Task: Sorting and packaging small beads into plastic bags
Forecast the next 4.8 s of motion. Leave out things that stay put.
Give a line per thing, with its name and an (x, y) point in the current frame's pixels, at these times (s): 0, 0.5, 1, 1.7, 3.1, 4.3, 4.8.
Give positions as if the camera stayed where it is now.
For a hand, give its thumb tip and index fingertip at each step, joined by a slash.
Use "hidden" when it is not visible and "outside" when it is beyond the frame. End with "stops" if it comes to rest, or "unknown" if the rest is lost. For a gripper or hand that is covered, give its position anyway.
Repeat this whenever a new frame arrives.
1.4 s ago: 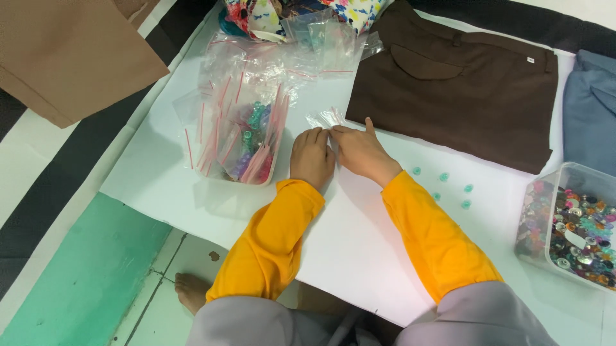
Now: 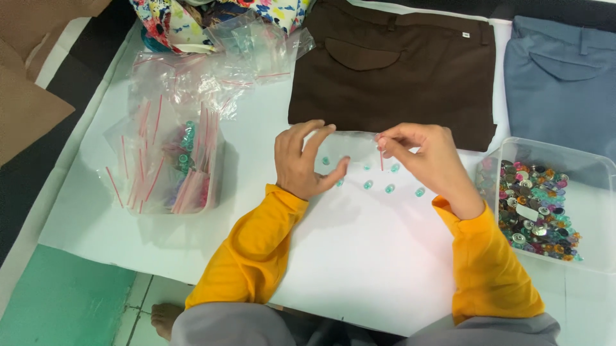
small clear zip bag with red seal: (354, 150) (347, 159) (351, 160) (293, 128) (298, 139) (341, 188) (312, 145)
left hand: (348, 154)/(334, 126) (372, 176)/(360, 137) (367, 175)/(360, 140) (276, 104)/(302, 100) (269, 114)/(313, 109) (336, 158)/(369, 175) (286, 122)/(331, 122)
right hand: (383, 143)/(377, 143) (367, 150)/(360, 142) (367, 152)/(364, 128) (319, 195)/(310, 187) (336, 187)/(327, 170) (363, 171)/(358, 159) (370, 181)/(363, 161)

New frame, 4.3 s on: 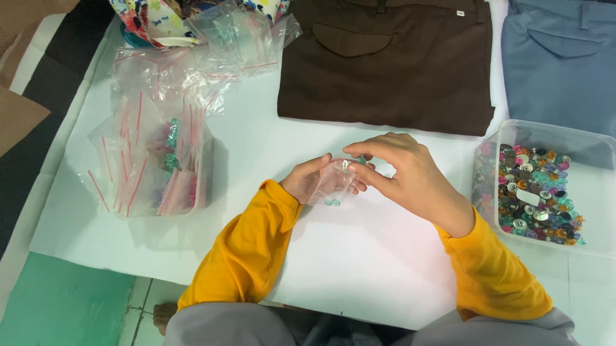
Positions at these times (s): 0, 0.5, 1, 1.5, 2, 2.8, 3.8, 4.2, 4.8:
small clear zip bag with red seal: (333, 184) (302, 140) (317, 158) (338, 188) (339, 181) (347, 164) (376, 172) (374, 157) (369, 160)
left hand: (327, 152)/(362, 168) (273, 118)/(321, 115) (294, 129)/(337, 133) (338, 167)/(367, 173) (322, 156)/(364, 163) (336, 137)/(369, 144) (367, 149)/(401, 161) (364, 129)/(396, 136) (357, 133)/(391, 137)
right hand: (353, 167)/(347, 154) (363, 175)/(355, 154) (363, 173)/(356, 167) (368, 177)/(352, 171) (370, 159)/(355, 150) (389, 184)/(383, 178) (409, 150)/(395, 139) (410, 324)/(399, 279) (402, 222)/(397, 222)

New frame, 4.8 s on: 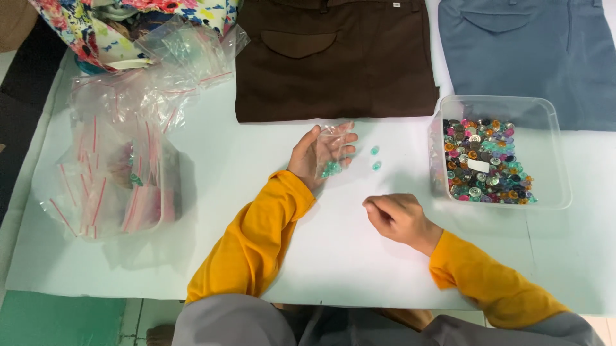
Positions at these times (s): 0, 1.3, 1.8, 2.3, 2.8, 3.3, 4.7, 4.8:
small clear zip bag with red seal: (332, 151) (319, 136) (340, 167) (342, 173) (328, 148) (359, 133) (359, 122) (356, 121)
left hand: (315, 126)/(349, 126) (292, 110)/(332, 115) (337, 147)/(369, 151) (341, 158)/(364, 163) (298, 122)/(350, 127) (348, 147)/(346, 127) (351, 156)/(346, 153) (349, 154)/(343, 152)
right hand: (367, 204)/(365, 204) (374, 170)/(361, 151) (386, 168)/(389, 161) (355, 166)/(345, 157) (336, 166)/(343, 154) (360, 144)/(362, 142) (364, 147)/(362, 137) (364, 149)/(362, 137)

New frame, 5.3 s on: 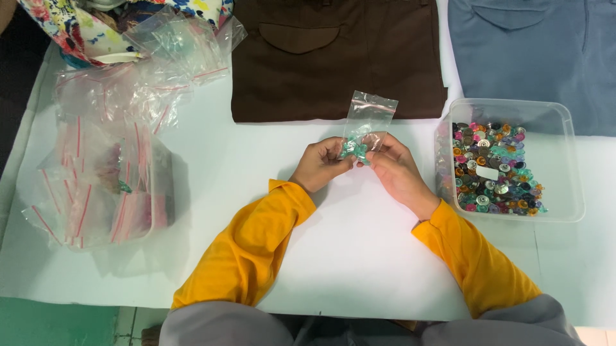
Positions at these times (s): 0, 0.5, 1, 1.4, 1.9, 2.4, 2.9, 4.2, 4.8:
small clear zip bag with red seal: (367, 127) (360, 130) (361, 134) (358, 130) (351, 145) (360, 147) (358, 143) (374, 139) (368, 141)
right hand: (368, 154)/(365, 141) (365, 156)/(361, 143) (365, 159)/(364, 147) (361, 158)/(363, 144) (356, 160)/(359, 148) (361, 159)/(362, 149) (362, 162)/(362, 148) (359, 158)/(364, 140) (361, 153)/(361, 139)

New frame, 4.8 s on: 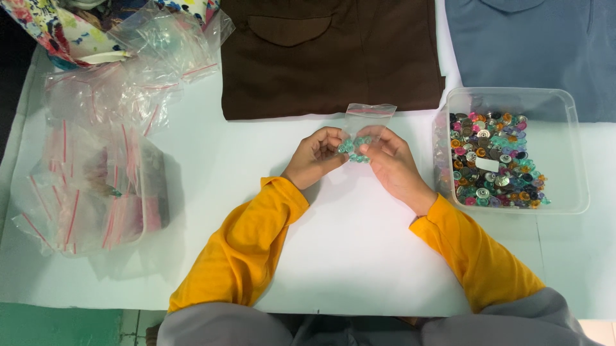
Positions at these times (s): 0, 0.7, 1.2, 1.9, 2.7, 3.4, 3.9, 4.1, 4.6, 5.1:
small clear zip bag with red seal: (364, 133) (363, 134) (364, 131) (357, 131) (348, 131) (352, 135) (353, 131) (358, 131) (363, 131) (372, 130)
left hand: (347, 159)/(349, 139) (346, 152)/(347, 143) (349, 150)/(350, 146) (353, 157)/(352, 149) (357, 163)/(353, 147) (357, 164)/(353, 156) (344, 145)/(351, 139) (348, 150)/(349, 137) (345, 157)/(343, 144) (348, 153)/(347, 147)
right hand: (357, 146)/(357, 131) (361, 143)/(363, 137) (355, 152)/(356, 139) (362, 149)/(362, 137) (362, 149)/(362, 137) (357, 150)/(358, 142) (364, 145)/(364, 133) (361, 148)/(361, 133) (351, 156)/(354, 143) (350, 154)/(352, 148)

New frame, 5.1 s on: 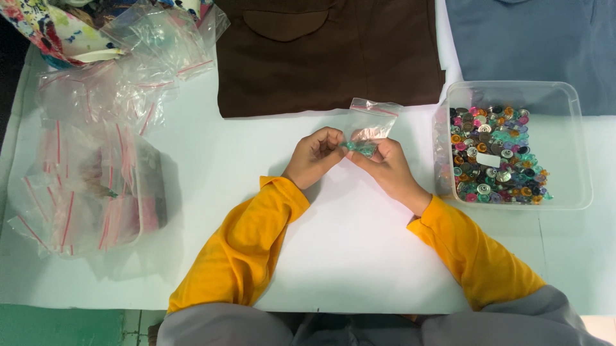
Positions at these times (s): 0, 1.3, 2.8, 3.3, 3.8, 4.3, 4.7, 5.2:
small clear zip bag with red seal: (370, 127) (359, 148) (359, 139) (363, 133) (356, 141) (346, 150) (346, 155) (347, 160)
left hand: (345, 150)/(344, 144) (341, 153)/(347, 146) (345, 152)/(343, 148) (349, 152)/(352, 144) (344, 152)/(344, 149) (341, 139)/(339, 142) (339, 137)/(336, 140) (343, 142)/(339, 143)
right hand: (348, 151)/(349, 145) (350, 147)/(347, 141) (358, 141)/(353, 139) (353, 147)/(357, 132) (358, 143)/(360, 132) (358, 139)/(357, 131) (367, 134)/(370, 137) (359, 138)/(362, 142)

